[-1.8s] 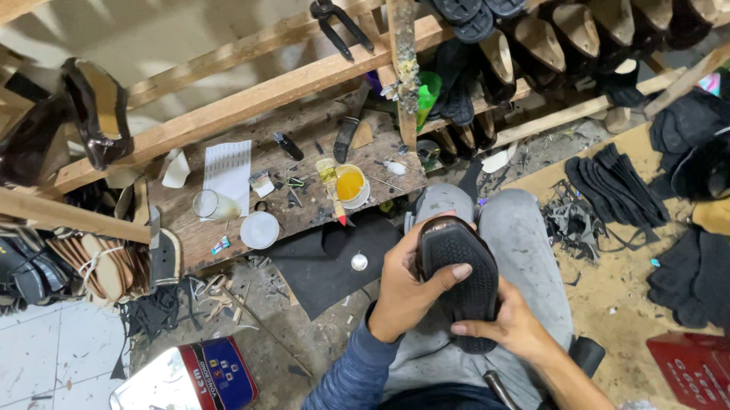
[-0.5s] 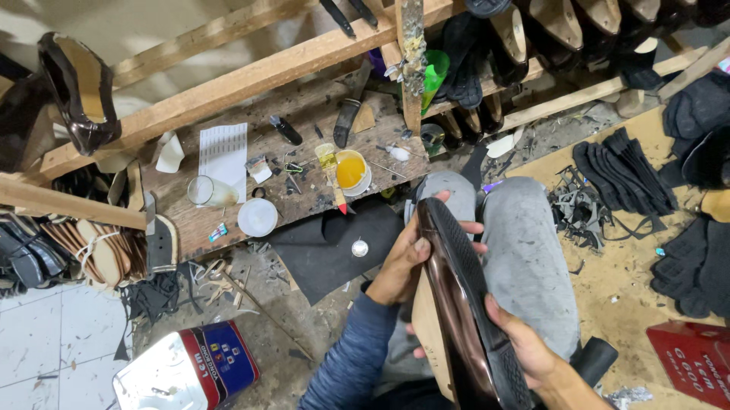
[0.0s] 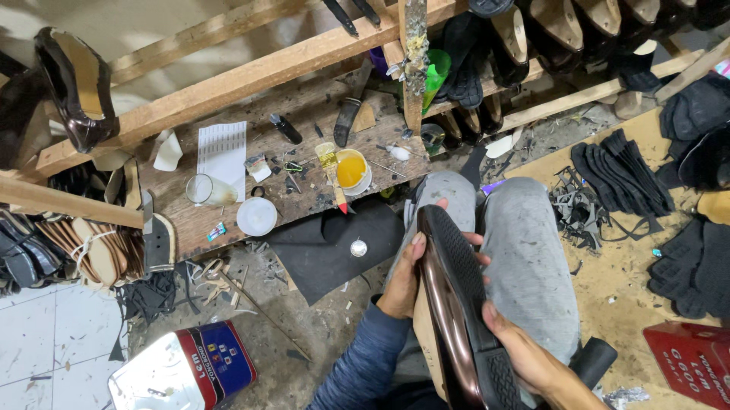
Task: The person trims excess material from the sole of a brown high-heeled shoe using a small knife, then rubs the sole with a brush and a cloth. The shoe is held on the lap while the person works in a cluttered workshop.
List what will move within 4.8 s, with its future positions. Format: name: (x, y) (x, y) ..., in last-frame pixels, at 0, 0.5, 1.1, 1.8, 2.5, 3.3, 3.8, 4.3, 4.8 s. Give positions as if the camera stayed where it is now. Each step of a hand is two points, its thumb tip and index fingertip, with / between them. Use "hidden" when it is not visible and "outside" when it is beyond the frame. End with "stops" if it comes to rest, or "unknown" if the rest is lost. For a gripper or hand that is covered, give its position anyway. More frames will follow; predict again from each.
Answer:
glossy brown shoe with black sole on a last: (460, 310) (451, 303) (464, 323) (472, 320) (476, 310) (481, 299) (482, 316) (511, 234) (507, 241)
cobbler's hammer with black handle: (585, 367) (554, 393) (581, 347) (571, 296) (572, 291) (574, 255) (556, 219) (604, 264) (603, 335)
left hand: (414, 241)/(441, 198) (440, 243)/(445, 197) (490, 233)/(512, 238) (482, 217)/(511, 253) (485, 211)/(513, 246) (487, 216)/(518, 248) (487, 226)/(513, 253) (516, 185)/(548, 196) (523, 165)/(548, 217)
right hand: (491, 305)/(457, 314) outside/(535, 393) (565, 344)/(554, 317) (529, 293)/(520, 279) (547, 283)/(536, 276) (543, 259)/(534, 253) (516, 248)/(501, 239) (609, 267)/(594, 235) (572, 317)/(583, 290)

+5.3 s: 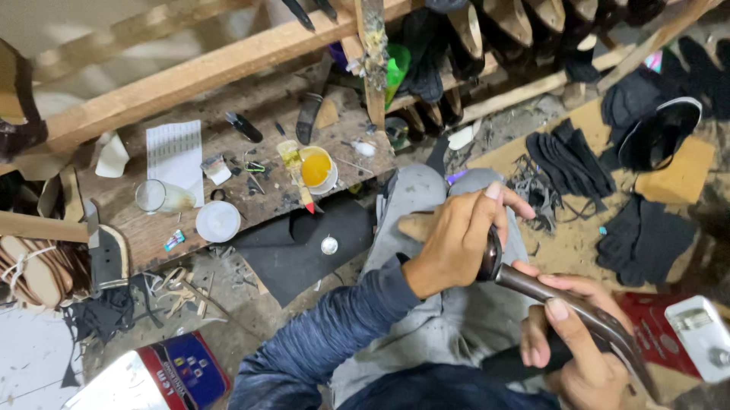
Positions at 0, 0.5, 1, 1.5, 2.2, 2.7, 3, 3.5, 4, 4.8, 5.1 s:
glossy brown shoe with black sole on a last: (470, 245) (468, 253) (471, 259) (469, 253) (449, 269) (464, 264) (466, 265) (469, 260) (473, 260) (471, 258) (476, 264)
cobbler's hammer with black handle: (570, 317) (590, 339) (607, 345) (605, 308) (556, 307) (581, 361) (581, 398) (590, 396) (593, 380) (585, 361) (592, 333)
left hand: (492, 187)/(502, 235) (498, 209)/(512, 246) (503, 221)/(522, 247) (493, 213)/(518, 239) (439, 252)/(456, 224) (467, 264)/(478, 262) (465, 263)/(482, 270) (476, 276)/(469, 265) (483, 280)/(467, 260) (484, 290)/(458, 259) (488, 295)/(460, 264)
right hand: (552, 303)/(542, 281) (545, 319)/(543, 296) (554, 326)/(553, 299) (544, 299)/(537, 277) (512, 311)/(499, 288) (563, 355)/(546, 331) (551, 384)/(541, 360) (545, 378)/(538, 359) (561, 360)/(559, 346) (550, 347)/(551, 335) (549, 318)/(549, 309)

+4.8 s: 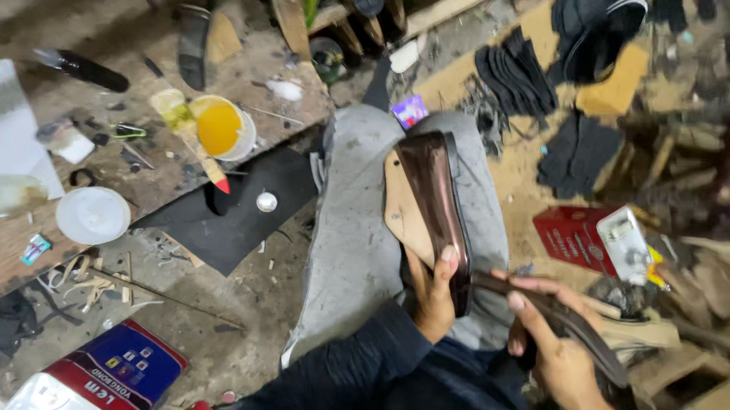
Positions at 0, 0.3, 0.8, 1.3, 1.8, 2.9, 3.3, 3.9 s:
glossy brown shoe with black sole on a last: (431, 216) (436, 221) (435, 222) (406, 224) (409, 246) (424, 239) (422, 239) (418, 278)
cobbler's hammer with black handle: (547, 312) (558, 289) (552, 257) (515, 278) (510, 321) (520, 261) (525, 223) (522, 282)
left hand: (447, 253)/(416, 216) (452, 258)/(418, 221) (445, 259)/(420, 226) (402, 248)/(436, 244) (415, 264)/(422, 249) (428, 263)/(424, 241) (425, 258)/(427, 237) (398, 265)/(394, 204)
right hand: (514, 303)/(514, 287) (516, 277)/(514, 265) (505, 250)/(502, 240) (477, 263)/(474, 253) (476, 308)/(474, 295) (485, 249)/(487, 239) (479, 220)/(478, 210) (502, 269)/(480, 258)

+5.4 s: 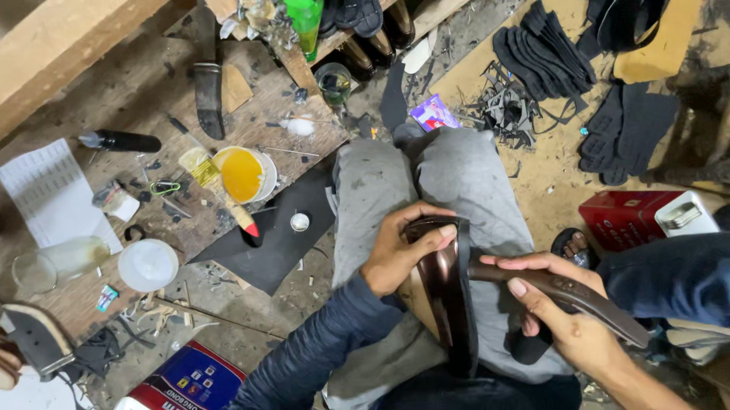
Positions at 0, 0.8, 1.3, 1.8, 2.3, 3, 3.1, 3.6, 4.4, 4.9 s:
glossy brown shoe with black sole on a last: (445, 290) (439, 256) (437, 278) (461, 268) (450, 290) (455, 303) (453, 303) (425, 293) (438, 239) (446, 244)
cobbler's hammer with black handle: (554, 290) (561, 250) (545, 226) (596, 259) (607, 297) (583, 308) (602, 316) (552, 323) (565, 318) (565, 274)
left hand: (446, 235)/(452, 219) (447, 238)/(450, 219) (425, 212)/(438, 211) (448, 246)/(459, 223) (459, 286)/(467, 271) (465, 311)/(472, 291) (463, 313)/(472, 295) (387, 294)/(398, 252) (450, 278)/(437, 259) (457, 285)/(441, 264)
right hand: (517, 288)/(505, 270) (526, 252)/(514, 239) (497, 229)/(480, 218) (594, 265)/(564, 235) (549, 287)/(535, 259) (570, 305)/(542, 280) (570, 316)/(540, 285) (544, 328)/(512, 304) (526, 313)/(512, 297) (511, 284)/(504, 269)

